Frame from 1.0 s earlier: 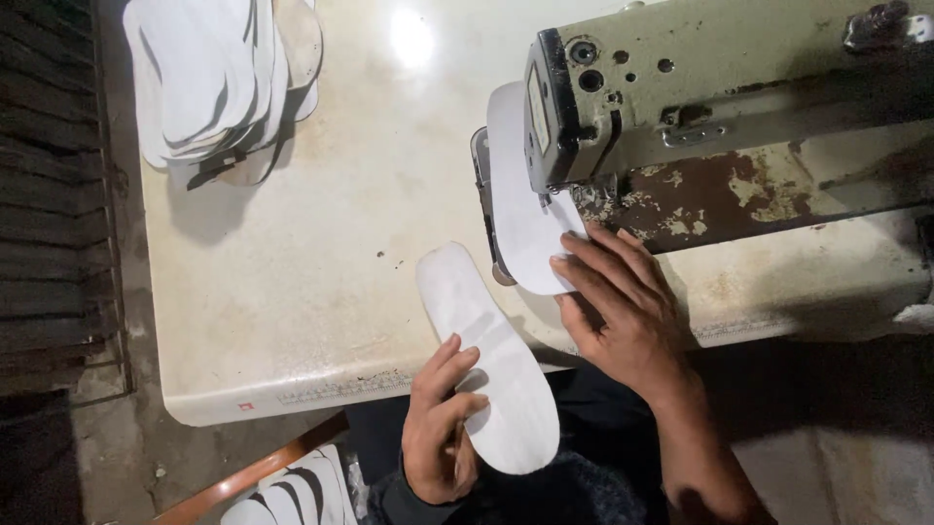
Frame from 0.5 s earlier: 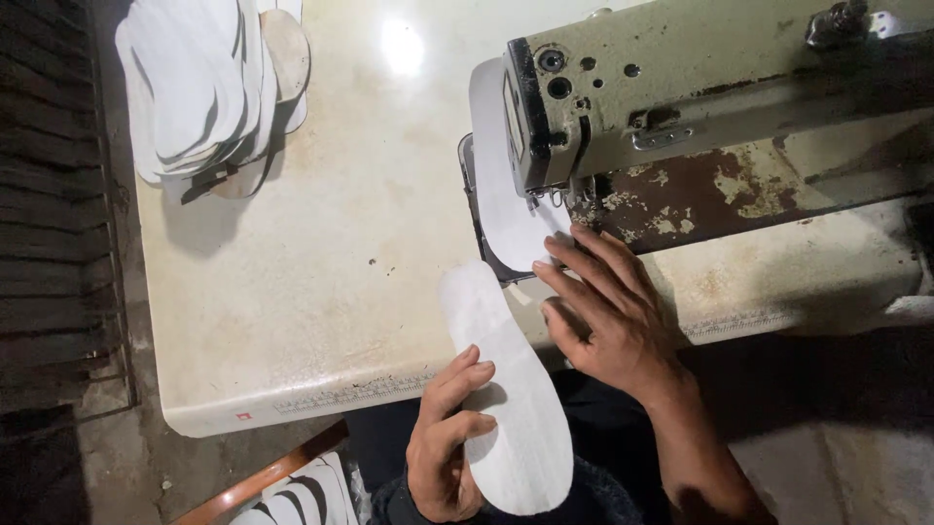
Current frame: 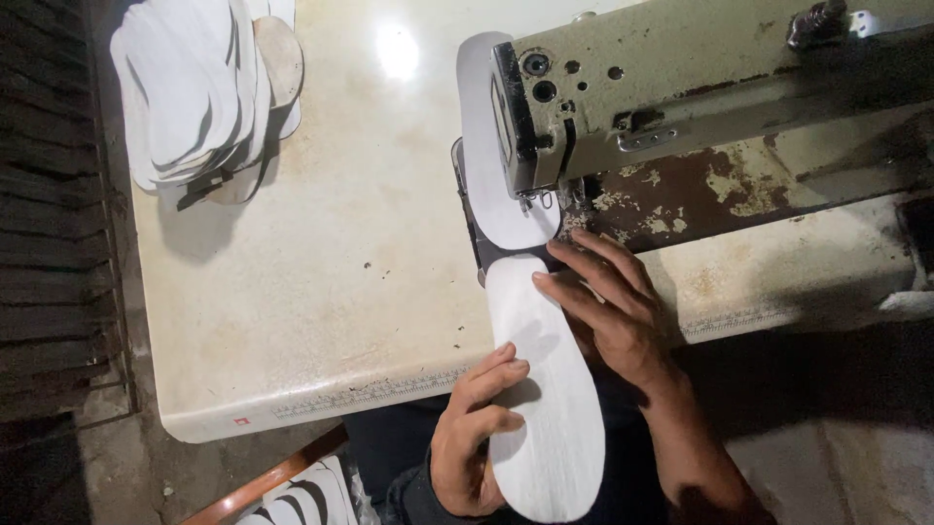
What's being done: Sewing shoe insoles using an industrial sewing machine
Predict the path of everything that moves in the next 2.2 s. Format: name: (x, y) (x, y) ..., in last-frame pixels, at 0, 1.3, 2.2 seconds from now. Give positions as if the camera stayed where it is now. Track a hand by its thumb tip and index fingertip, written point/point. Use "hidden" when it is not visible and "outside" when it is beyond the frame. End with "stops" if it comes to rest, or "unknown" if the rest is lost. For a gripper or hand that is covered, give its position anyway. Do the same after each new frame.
white shoe insole: (490, 143) (490, 143) (461, 48)
white shoe insole: (546, 386) (557, 300) (541, 256)
left hand: (511, 444)/(511, 424) (532, 350)/(542, 334) (452, 180)/(460, 146)
right hand: (555, 294)/(538, 275) (570, 332)/(544, 285) (564, 290)/(553, 270)

